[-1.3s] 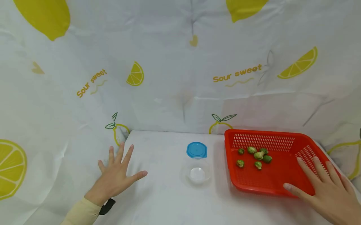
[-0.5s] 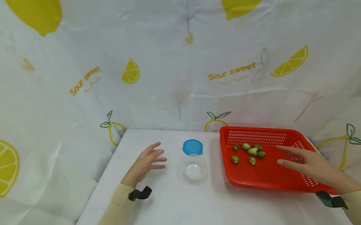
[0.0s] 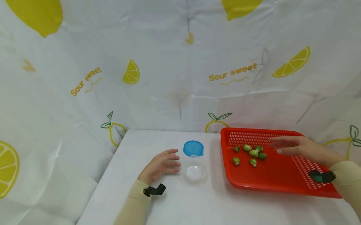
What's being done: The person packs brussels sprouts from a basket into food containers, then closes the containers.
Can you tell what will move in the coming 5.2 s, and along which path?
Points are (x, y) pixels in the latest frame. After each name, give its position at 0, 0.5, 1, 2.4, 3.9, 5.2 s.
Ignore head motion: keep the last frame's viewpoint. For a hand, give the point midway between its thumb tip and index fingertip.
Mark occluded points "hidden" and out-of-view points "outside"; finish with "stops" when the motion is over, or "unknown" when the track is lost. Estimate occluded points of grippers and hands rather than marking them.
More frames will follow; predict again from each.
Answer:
green brussels sprout: (262, 156) (262, 156) (262, 156) (262, 157) (253, 145) (196, 156)
left hand: (180, 154) (188, 159) (188, 161) stops
right hand: (278, 145) (273, 148) (272, 153) (268, 156) (260, 146) (200, 154)

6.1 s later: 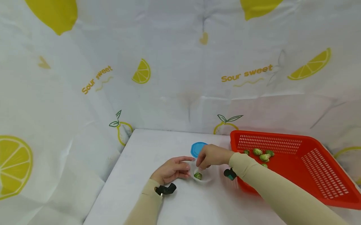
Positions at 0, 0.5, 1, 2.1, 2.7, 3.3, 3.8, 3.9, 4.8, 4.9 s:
right hand: (202, 168) (218, 156) (256, 154) (282, 153) (279, 154) (277, 155) (277, 156) (277, 156) (283, 152) (281, 150)

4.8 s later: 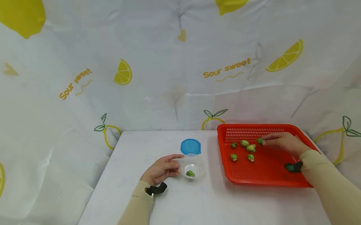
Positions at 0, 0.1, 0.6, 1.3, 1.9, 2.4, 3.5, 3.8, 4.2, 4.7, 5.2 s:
dark green brussels sprout: (261, 141) (259, 141) (248, 137) (236, 134) (210, 139) (194, 148) (186, 168) stops
right hand: (267, 142) (265, 141) (254, 138) (241, 135) (216, 139) (199, 148) (195, 154) (207, 144) (229, 139) (257, 139) (266, 143)

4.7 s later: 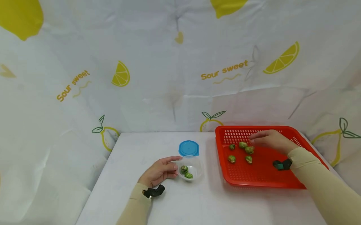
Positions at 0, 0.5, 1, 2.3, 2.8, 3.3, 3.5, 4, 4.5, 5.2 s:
pale green brussels sprout: (249, 150) (249, 150) (249, 150) (249, 150) (249, 151) (253, 149) (251, 148) (239, 141) (222, 139) (199, 152)
right hand: (254, 141) (263, 144) (260, 146) (258, 148) (259, 150) (263, 148) (261, 146) (248, 139) (230, 137) (205, 148)

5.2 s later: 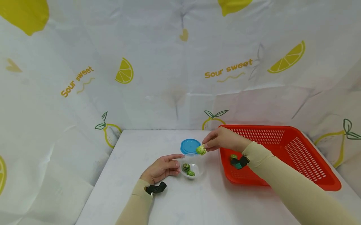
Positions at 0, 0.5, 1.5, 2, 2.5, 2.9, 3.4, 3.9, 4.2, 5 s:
pale green brussels sprout: (201, 150) (196, 161) (196, 166) stops
right hand: (207, 146) (201, 156) (218, 139) (243, 142) (258, 143) (261, 145) (257, 145) (254, 145) (254, 145) (251, 143)

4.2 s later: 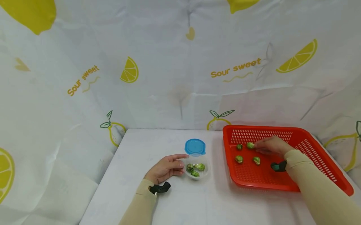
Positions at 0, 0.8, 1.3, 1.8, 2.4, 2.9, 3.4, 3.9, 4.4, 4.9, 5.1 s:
light green brussels sprout: (250, 145) (249, 144) (244, 141) (233, 142) (205, 150) (195, 159) (196, 167) stops
right hand: (260, 146) (257, 145) (253, 141) (241, 142) (212, 150) (202, 158) (205, 159) (220, 149) (248, 148) (265, 154) (266, 158)

